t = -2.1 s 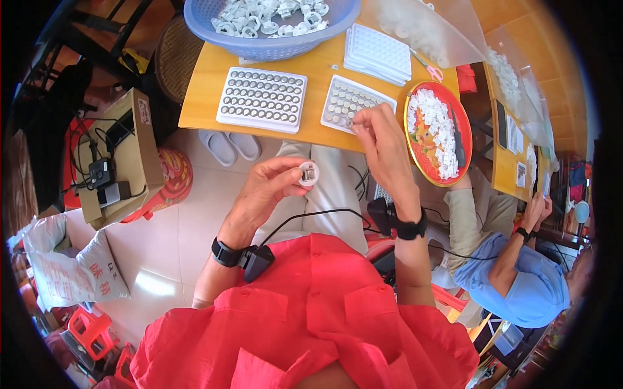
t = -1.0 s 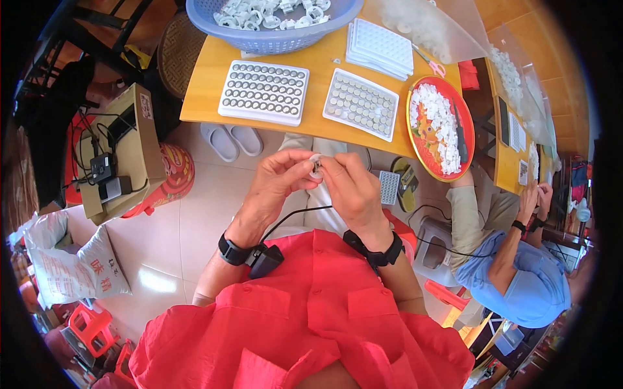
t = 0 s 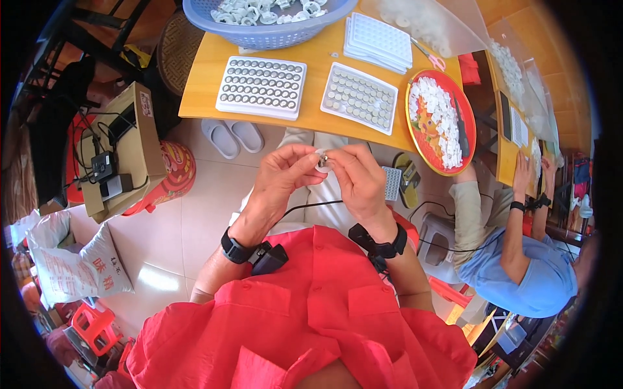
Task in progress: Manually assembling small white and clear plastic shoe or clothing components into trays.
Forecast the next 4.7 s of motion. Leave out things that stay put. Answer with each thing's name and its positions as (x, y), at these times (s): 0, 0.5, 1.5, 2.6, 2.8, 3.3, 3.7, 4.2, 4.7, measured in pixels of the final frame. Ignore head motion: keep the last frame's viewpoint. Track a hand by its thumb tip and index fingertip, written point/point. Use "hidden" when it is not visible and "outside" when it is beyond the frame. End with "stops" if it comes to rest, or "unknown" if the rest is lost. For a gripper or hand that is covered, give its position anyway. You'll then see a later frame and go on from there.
white plastic LED ring housing: (322, 160) (321, 161) (328, 169) (332, 175) (333, 179) (331, 171) (329, 171) stops
silver button battery: (324, 159) (322, 162) (328, 170) (332, 175) hidden hidden hidden hidden hidden
left hand: (312, 156)/(317, 152) (313, 155)/(317, 153) (323, 163)/(327, 162) (325, 167)/(331, 165) (328, 173)/(332, 170) (321, 167)/(331, 160) (321, 171)/(328, 159) (322, 180)/(326, 167) (324, 180)/(328, 171)
right hand: (333, 164)/(333, 154) (335, 167)/(330, 157) (332, 173)/(338, 167) (341, 177)/(345, 166) (335, 179)/(338, 170) (335, 173)/(337, 162) (331, 179)/(336, 161) (327, 182)/(333, 171) (328, 185)/(335, 174)

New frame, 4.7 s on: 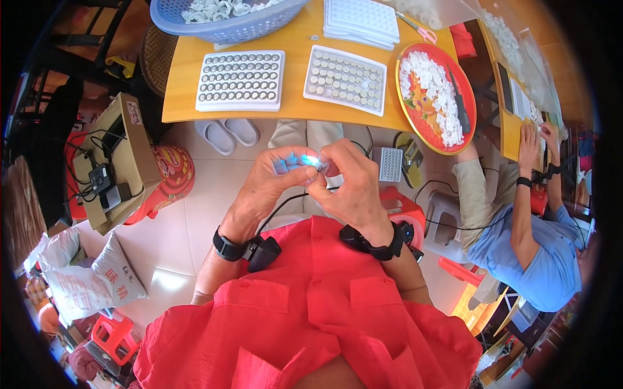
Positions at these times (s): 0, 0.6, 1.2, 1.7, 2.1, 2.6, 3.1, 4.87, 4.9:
white plastic LED ring housing: (320, 164) (317, 163) (308, 167) (309, 159) (309, 165) (309, 167) (316, 157) (322, 160) (322, 160)
small white plastic cover: hidden hidden hidden hidden (407, 83) (422, 97) (325, 160) stops
left hand: (314, 170)/(319, 159) (304, 158)/(315, 149) (304, 170)/(305, 159) (301, 158)/(304, 149) (300, 163)/(304, 154) (299, 162)/(304, 154) (300, 148)/(317, 140) (317, 158)/(325, 148) (317, 158)/(325, 148)
right hand: (319, 175)/(324, 163) (317, 178)/(334, 158) (308, 179)/(316, 170) (368, 134)/(373, 121) (404, 92)/(405, 83) (428, 100)/(424, 91) (335, 163)/(332, 154) (329, 160)/(333, 154) (329, 160)/(332, 155)

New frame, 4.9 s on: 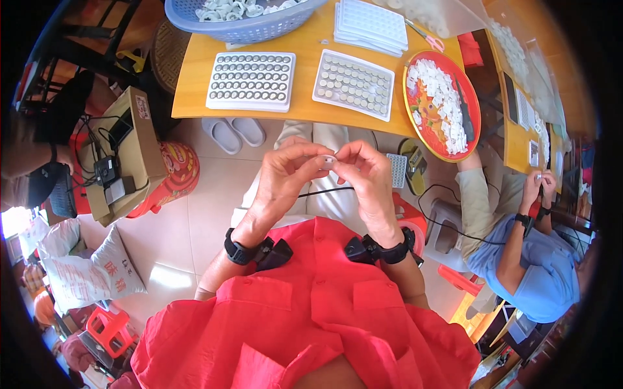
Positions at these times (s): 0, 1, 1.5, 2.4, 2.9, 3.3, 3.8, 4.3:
white plastic LED ring housing: (327, 162) (329, 153) (358, 101) hidden hidden hidden hidden hidden
white plastic LED ring housing: hidden hidden hidden hidden hidden outside (294, 100) (306, 149)
small white plastic cover: (328, 160) (329, 150) (358, 98) hidden hidden hidden hidden hidden
left hand: (322, 161)/(330, 151) (319, 155)/(328, 140) (306, 158)/(309, 132) (294, 163)/(303, 152) (301, 167)/(309, 156) (298, 166)/(307, 154) (276, 146)/(271, 111) (302, 160)/(306, 138)
right hand: (334, 163)/(337, 158) (338, 151)/(342, 145) (360, 104)/(364, 96) (318, 6)/(310, 6) (312, 12)/(307, 8) outside (309, 108)/(300, 103) (316, 160)/(306, 159)

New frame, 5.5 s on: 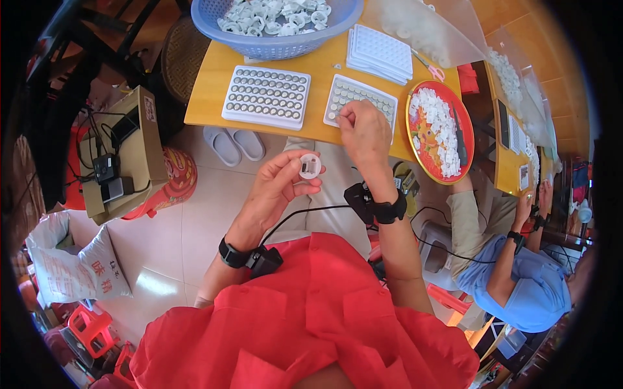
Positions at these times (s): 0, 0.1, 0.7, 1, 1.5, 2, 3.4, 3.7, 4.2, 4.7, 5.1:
silver button battery: hidden hidden (336, 118) (318, 170) (316, 167) (314, 165) (303, 162) (300, 164) hidden hidden hidden
silver button battery: hidden hidden hidden hidden hidden hidden (336, 110) (321, 153) (311, 166) stops
left hand: (295, 157)/(313, 153) (296, 159)/(315, 155) (292, 157)/(310, 153) (302, 162)/(314, 155) (310, 166)/(320, 159) (302, 158)/(317, 152) (289, 155)/(303, 149) (286, 156)/(302, 150) (295, 161)/(309, 153) stops
right hand: (341, 118)/(346, 118) (342, 117)/(346, 117) (343, 122)/(345, 119) (326, 175)/(328, 169) (323, 180)/(319, 170) (338, 179)/(337, 161) (338, 114)/(344, 114) (323, 158)/(326, 154) (319, 170)/(320, 162) stops

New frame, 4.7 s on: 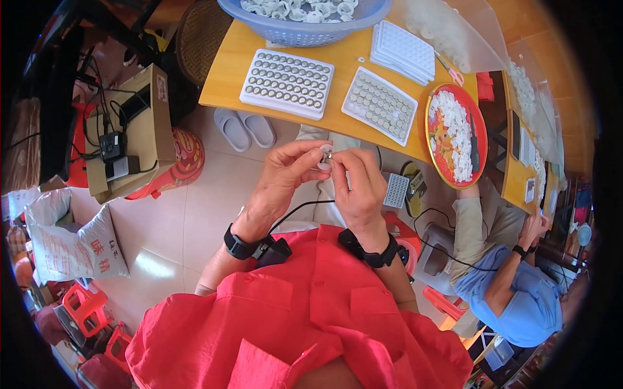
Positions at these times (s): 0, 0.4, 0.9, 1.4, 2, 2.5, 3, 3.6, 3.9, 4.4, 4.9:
white plastic LED ring housing: (325, 158) (324, 158) (325, 164) (339, 171) (337, 168) (342, 170) (335, 163) (334, 169) (337, 169) stops
silver button battery: (329, 156) (327, 157) (325, 163) (339, 171) hidden hidden hidden hidden hidden hidden hidden
left hand: (315, 151)/(326, 144) (315, 154)/(325, 146) (317, 159)/(326, 152) (329, 164)/(341, 159) (329, 163)/(338, 158) (337, 167)/(344, 163) (322, 160)/(333, 148) (329, 169)/(335, 161) (330, 170)/(335, 162) (327, 161)/(336, 156) (334, 167)/(340, 159)
right hand: (337, 162)/(340, 155) (334, 164)/(337, 157) (331, 168)/(334, 162) (353, 159)/(354, 153) (339, 166)/(343, 161) (341, 172)/(347, 164) (341, 174)/(346, 153) (334, 174)/(338, 161) (335, 174)/(340, 163) (331, 183)/(347, 163) (333, 181)/(346, 167)

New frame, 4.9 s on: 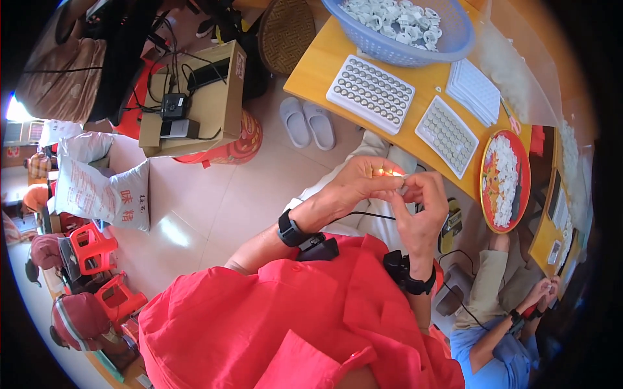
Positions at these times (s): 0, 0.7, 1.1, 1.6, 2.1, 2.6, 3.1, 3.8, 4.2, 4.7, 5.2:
white plastic LED ring housing: (402, 185) (396, 174) (384, 172) (369, 166) (380, 175) (388, 178) (399, 185) (401, 189) (402, 191) (402, 192) (401, 186)
small white plastic cover: hidden hidden (484, 182) (484, 182) (484, 186) (508, 179) (497, 185) (424, 190) (420, 191) (413, 191) (412, 186)
left hand: (396, 180)/(401, 175) (389, 168)/(397, 165) (372, 162)/(388, 155) (356, 155)/(372, 152) (371, 164)/(385, 161) (380, 167)/(392, 165) (392, 173)/(403, 169) (395, 179)/(406, 178) (400, 180)/(408, 178) (397, 182)/(406, 181) (397, 179)/(403, 177)
right hand: (392, 193)/(408, 183) (389, 189)/(408, 172) (437, 184)/(448, 176) (494, 194)/(496, 192) (476, 183)/(481, 175) (502, 184)/(501, 177) (492, 182)/(488, 178) (416, 197)/(418, 187) (413, 197)/(416, 187) (409, 195)/(412, 185) (411, 191)/(420, 186)

